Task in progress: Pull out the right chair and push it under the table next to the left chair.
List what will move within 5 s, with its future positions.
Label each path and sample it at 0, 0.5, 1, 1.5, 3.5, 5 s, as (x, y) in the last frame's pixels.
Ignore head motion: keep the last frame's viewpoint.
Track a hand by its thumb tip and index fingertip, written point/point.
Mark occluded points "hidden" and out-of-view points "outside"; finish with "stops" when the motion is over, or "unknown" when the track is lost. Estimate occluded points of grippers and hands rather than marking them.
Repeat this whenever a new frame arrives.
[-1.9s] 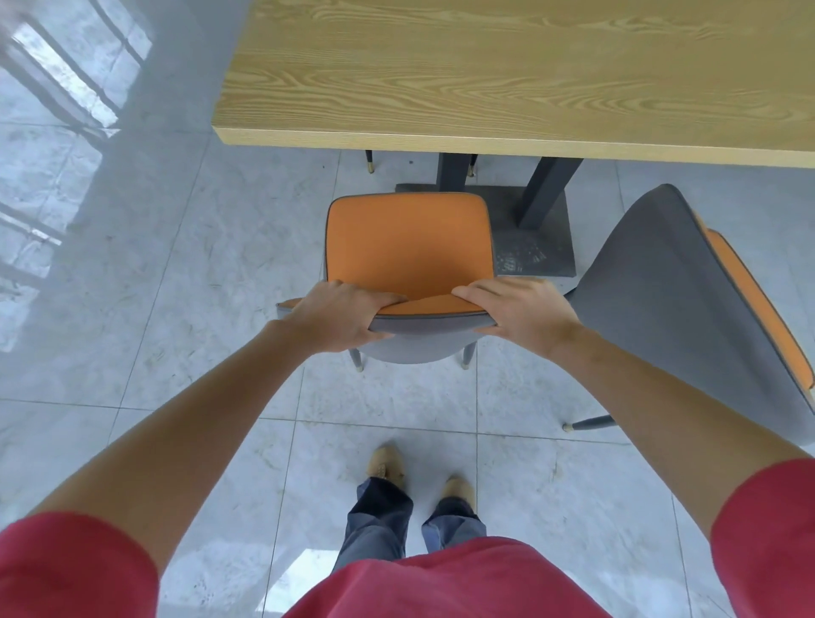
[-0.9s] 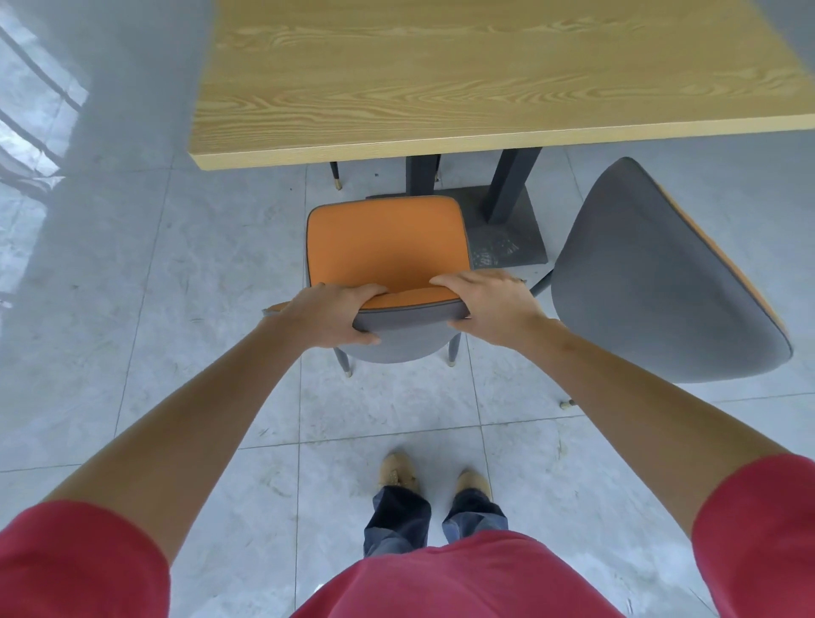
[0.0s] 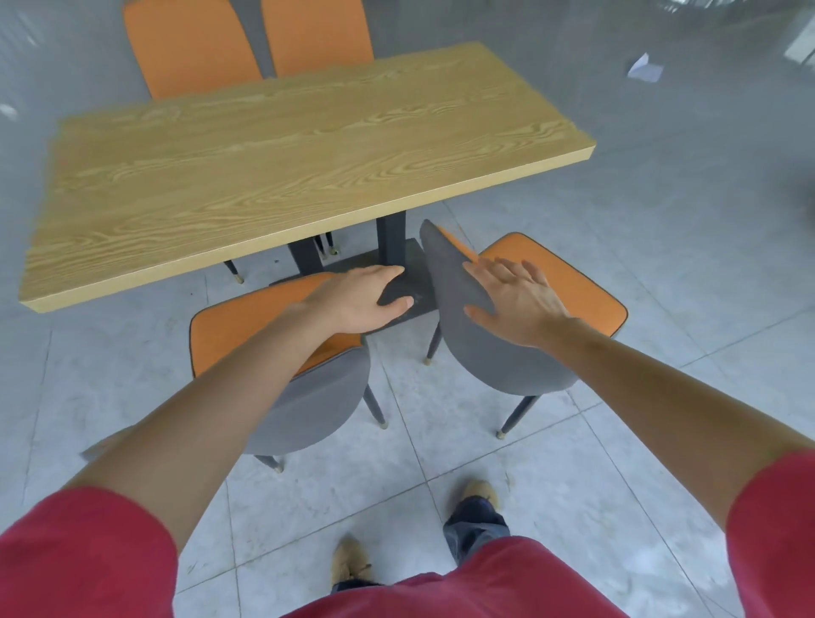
orange and grey chair: (522, 312) (522, 312) (516, 320) (508, 336) (477, 350) (482, 323)
left hand: (419, 291)/(411, 254) (528, 266)/(511, 243) (490, 253)/(471, 261) (456, 252)/(441, 253) (446, 364)/(418, 370) (531, 393)/(530, 361)
right hand: (470, 300)/(470, 253) (560, 285)/(557, 262) (556, 319)/(565, 318) (558, 337)/(569, 357) (596, 328)/(610, 334) (592, 350)/(584, 325)

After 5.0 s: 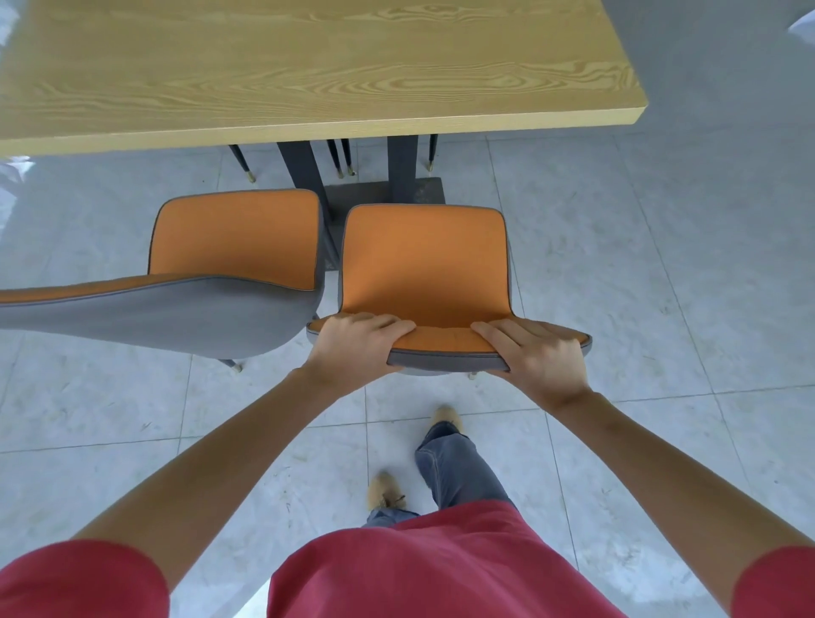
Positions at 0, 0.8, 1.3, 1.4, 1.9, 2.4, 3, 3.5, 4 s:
orange and grey chair: (429, 291) (448, 264) (453, 283) (453, 280) (442, 229) (451, 225) (447, 241) (427, 246) (413, 254)
left hand: (392, 382)/(403, 348) (394, 330)/(400, 306) (399, 359)/(405, 329) (400, 347)/(401, 325) (375, 258)/(374, 251) (431, 291)/(449, 279) (413, 308)/(426, 292) (434, 300)/(431, 260) (251, 299)/(235, 266)
right hand: (485, 357)/(480, 326) (483, 345)/(476, 299) (503, 366)/(482, 327) (503, 351)/(478, 323) (475, 291)/(452, 255) (545, 268)/(519, 253) (516, 296)/(494, 269) (464, 318)/(470, 255) (358, 301)/(362, 260)

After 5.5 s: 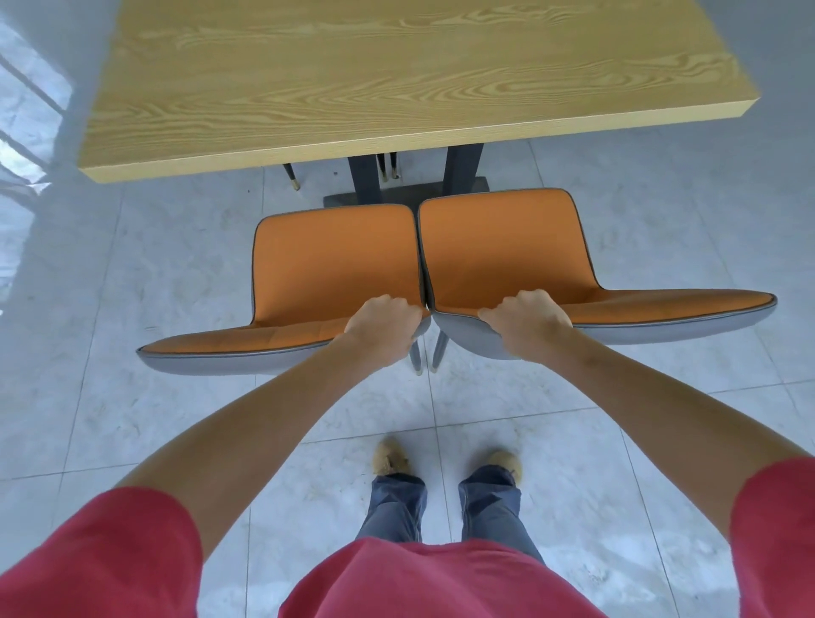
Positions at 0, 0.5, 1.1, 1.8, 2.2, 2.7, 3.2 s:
orange and grey chair: (331, 296) (334, 291) (336, 291) (338, 293) (345, 294) (354, 293) (344, 289)
orange and grey chair: (516, 274) (526, 274) (535, 278) (540, 277) (562, 280) (587, 275) (563, 263)
left hand: (408, 323)/(399, 320) (413, 319)/(399, 315) (413, 324)/(399, 312) (415, 336)/(400, 312) (431, 326)/(413, 305) (439, 325)/(414, 306) (423, 319)/(415, 306)
right hand: (508, 313)/(491, 309) (511, 314)/(499, 311) (539, 321)/(519, 304) (530, 331)/(519, 300) (530, 349)/(505, 297) (534, 314)/(506, 305) (499, 316)/(488, 320)

